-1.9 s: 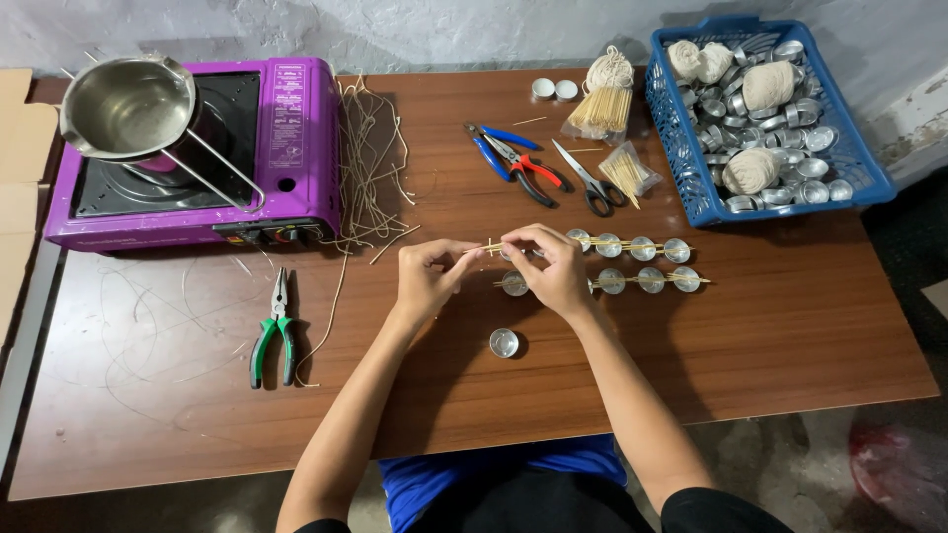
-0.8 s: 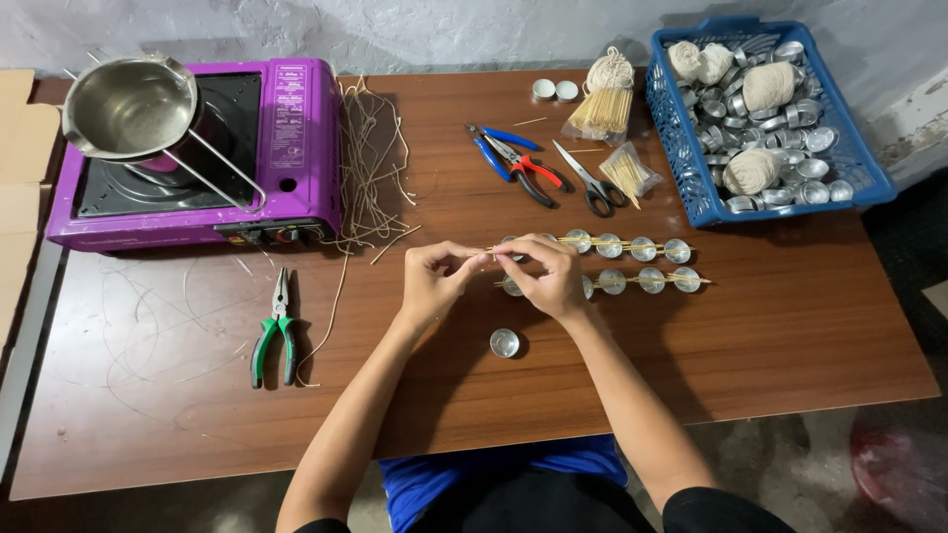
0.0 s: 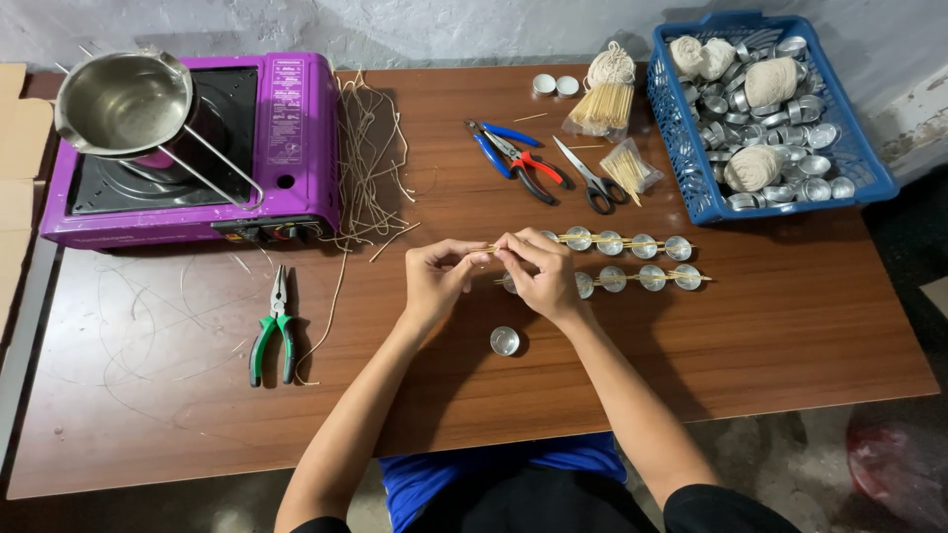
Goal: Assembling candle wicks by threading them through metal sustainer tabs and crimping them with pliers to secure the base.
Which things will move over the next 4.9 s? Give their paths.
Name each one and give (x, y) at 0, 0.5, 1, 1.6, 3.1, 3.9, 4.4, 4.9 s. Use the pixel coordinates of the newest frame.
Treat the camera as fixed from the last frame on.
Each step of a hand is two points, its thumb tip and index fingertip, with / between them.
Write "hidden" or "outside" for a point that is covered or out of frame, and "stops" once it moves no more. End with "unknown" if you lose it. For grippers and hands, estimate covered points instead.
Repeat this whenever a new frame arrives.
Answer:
aluminium tealight cup: (505, 341) (505, 341) (505, 341) (505, 341) (505, 341) (505, 341) (508, 339) (622, 305)
toothpick pair clamping a wick: (492, 250) (487, 252) (489, 244) (510, 314) (506, 362) (502, 359) (514, 350) (646, 306)
left hand: (490, 254)/(484, 242) (483, 252)/(480, 250) (477, 244)/(474, 241) (483, 308)/(485, 298) (486, 354)/(479, 338) (483, 358)/(477, 338) (485, 368)/(477, 332) (519, 328)/(516, 317)
right hand: (500, 248)/(495, 244) (493, 250)/(488, 247) (502, 244)/(500, 237) (523, 303)/(521, 301) (523, 346)/(519, 342) (520, 354)/(519, 334) (505, 360)/(510, 324) (608, 324)/(613, 294)

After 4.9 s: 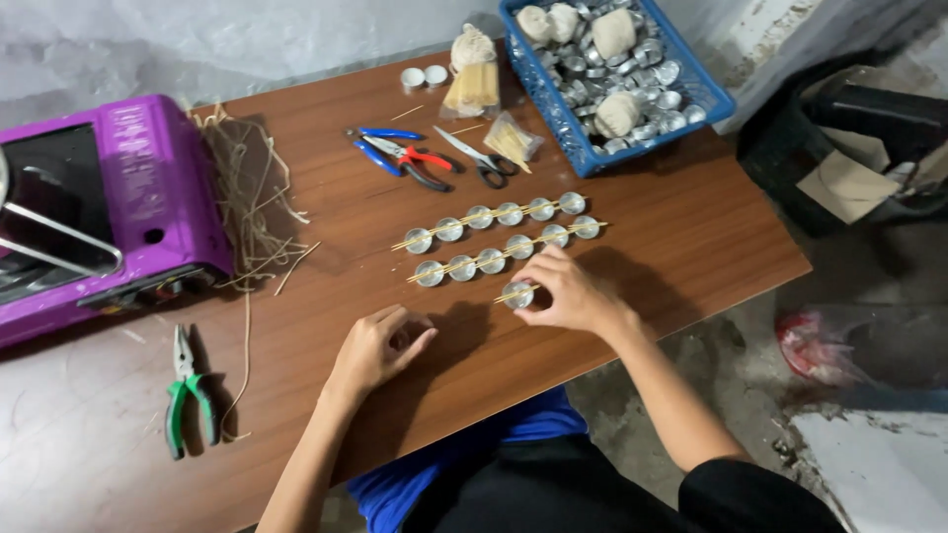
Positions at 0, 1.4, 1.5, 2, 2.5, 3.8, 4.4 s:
aluminium tealight cup: (517, 295) (593, 270) stops
toothpick pair clamping a wick: (515, 295) (594, 267) stops
left hand: (432, 339)/(427, 329) (527, 323)/(524, 322) (525, 320)/(522, 323) (534, 324)/(530, 324) (536, 327)/(534, 328) stops
right hand: (519, 313)/(516, 284) (620, 165)/(625, 157) (611, 123)/(615, 111) (590, 110)/(585, 106) (596, 110)/(593, 84) (599, 91)/(596, 68) (601, 101)/(606, 68)

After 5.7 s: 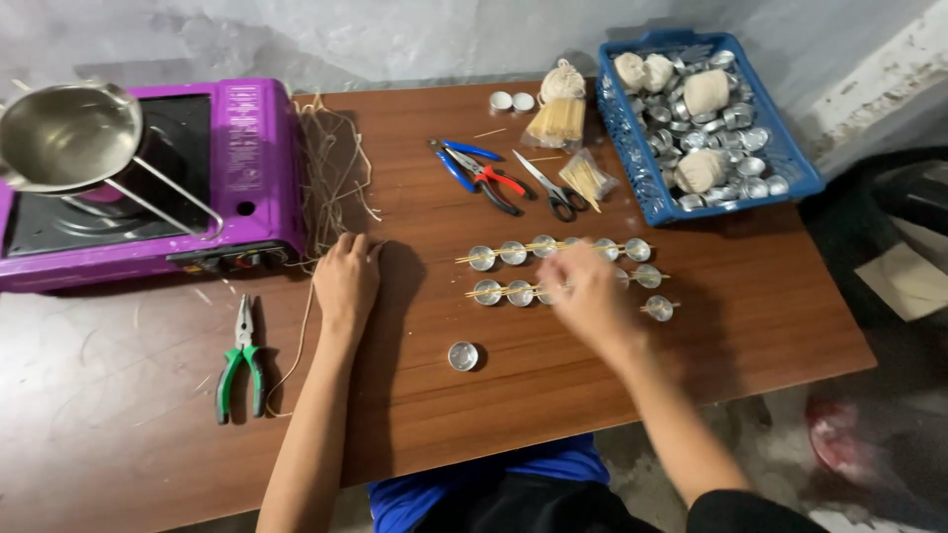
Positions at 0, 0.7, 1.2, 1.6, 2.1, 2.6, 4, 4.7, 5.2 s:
pair of wooden toothpicks: hidden hidden hidden hidden (578, 203) (462, 262) (415, 318) (443, 294) (434, 328)
left hand: (379, 248)/(366, 248) (357, 262)/(346, 263) (357, 264)/(347, 263) (356, 263)/(346, 263) (356, 262)/(345, 260) (466, 269)/(461, 262) (408, 328)/(400, 323) (438, 295)/(434, 294) (421, 337)/(413, 327)
right hand: (543, 262)/(548, 271) (572, 208)/(574, 207) (577, 206)/(579, 207) (573, 204)/(580, 206) (581, 222)/(594, 216) (467, 284)/(474, 278) (471, 298)/(467, 292) (446, 302)/(441, 294) (448, 329)/(446, 328)

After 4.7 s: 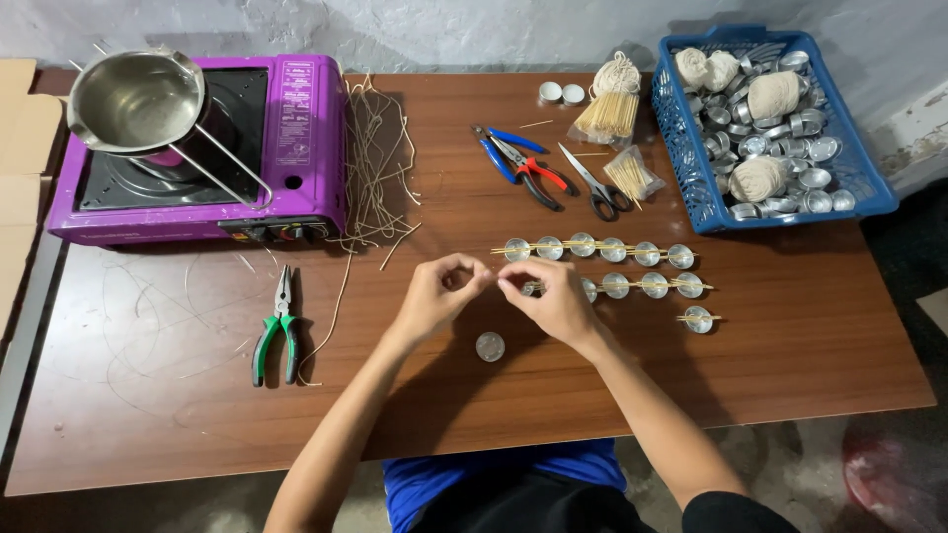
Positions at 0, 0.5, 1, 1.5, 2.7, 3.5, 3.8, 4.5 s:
pair of wooden toothpicks: (495, 277) (479, 309) stops
blue-handled flush cutters: (502, 147) (502, 147) (502, 147) (502, 147) (494, 144) (493, 198) (481, 167) (487, 156)
length of waxed wick string: (398, 243) (398, 243) (398, 243) hidden (415, 192) (415, 182) (418, 190) (403, 179)
left hand: (491, 277)/(487, 275) (467, 315)/(460, 304) (470, 320)/(465, 314) (405, 222)/(403, 215) (413, 188)/(418, 185) (422, 179)/(421, 172) (426, 186)/(425, 181) (394, 169)/(380, 135)
right hand: (498, 284)/(495, 275) (494, 313)/(492, 311) (498, 313)/(499, 320) (526, 241)/(532, 238) (490, 170)/(518, 137) (487, 195)/(473, 192) (451, 169)/(463, 157) (460, 165)/(466, 153)

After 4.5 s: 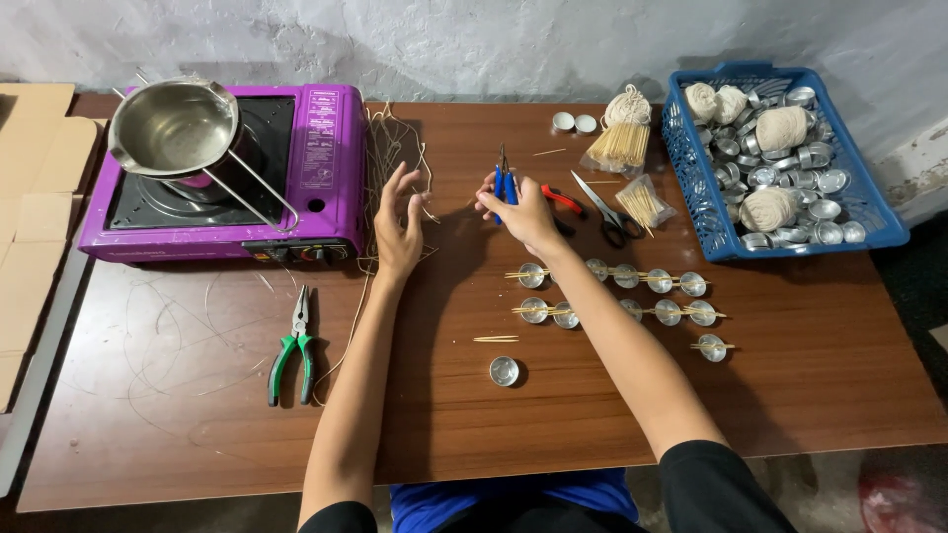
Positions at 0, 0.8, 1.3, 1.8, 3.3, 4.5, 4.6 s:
blue-handled flush cutters: (505, 185) (509, 186) (511, 188) (516, 187) (498, 207) (485, 220) (485, 220)
length of waxed wick string: (425, 207) (450, 217) (449, 216) (449, 211) (439, 190) (451, 186) (452, 186)
left hand: (415, 197)/(404, 165) (460, 224)/(452, 199) (453, 215)/(447, 197) (447, 208)/(443, 189) (438, 194)/(440, 191) (450, 194)/(453, 185) (450, 196)/(456, 185)
right hand: (479, 193)/(485, 182) (485, 197)/(492, 183) (488, 200)/(495, 187) (492, 197)/(498, 187) (482, 217)/(489, 221) (474, 225)/(477, 238) (474, 223)/(477, 236)

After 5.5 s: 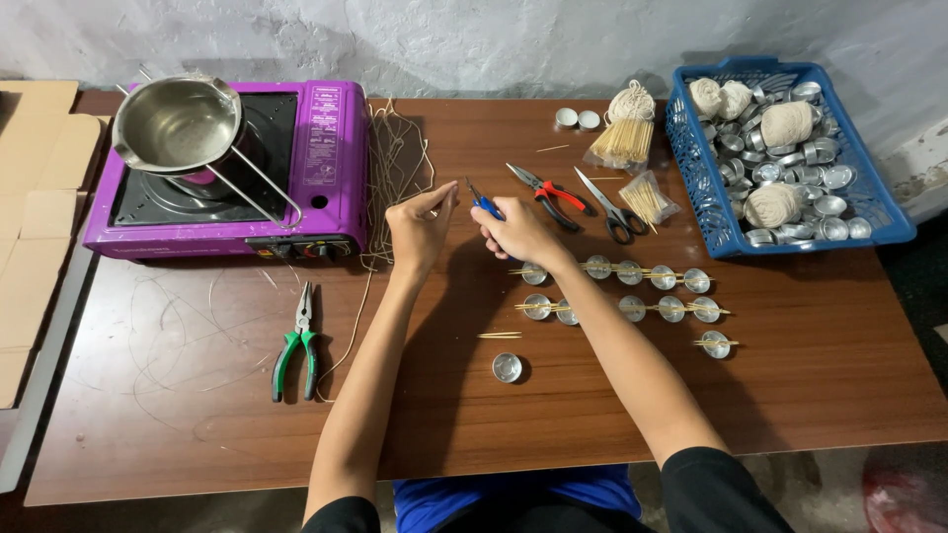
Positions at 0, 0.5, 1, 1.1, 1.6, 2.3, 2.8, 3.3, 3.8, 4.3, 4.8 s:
pair of wooden toothpicks: (499, 335) (499, 335) (499, 335) (499, 335) (499, 335) (499, 335) (499, 335) (493, 336) (488, 333) (505, 288) (523, 281)
blue-handled flush cutters: (486, 209) (487, 209) (492, 207) (492, 217) (508, 182) (485, 208) stops
short piece of wick: hidden hidden (448, 185) (446, 190) (442, 192) (451, 186) (461, 231) (466, 249) (464, 246) (488, 261) (512, 271)
left hand: (455, 191)/(459, 181) (454, 189)/(458, 180) (447, 191)/(450, 183) (444, 194)/(445, 188) (438, 197)/(435, 190) (447, 195)/(441, 189) (464, 240)/(461, 228) (468, 253)/(465, 241) (465, 250)/(460, 238) (493, 265)/(489, 252) (516, 277)/(515, 266)
right hand: (470, 210)/(483, 234) (471, 211)/(483, 233) (472, 197)/(475, 219) (473, 198)/(471, 219) (498, 189)/(507, 191) (496, 209)/(500, 188) (504, 335)/(511, 323) (502, 338)/(507, 334) (501, 337)/(505, 331) (508, 304)/(519, 296) (523, 289)/(520, 278)

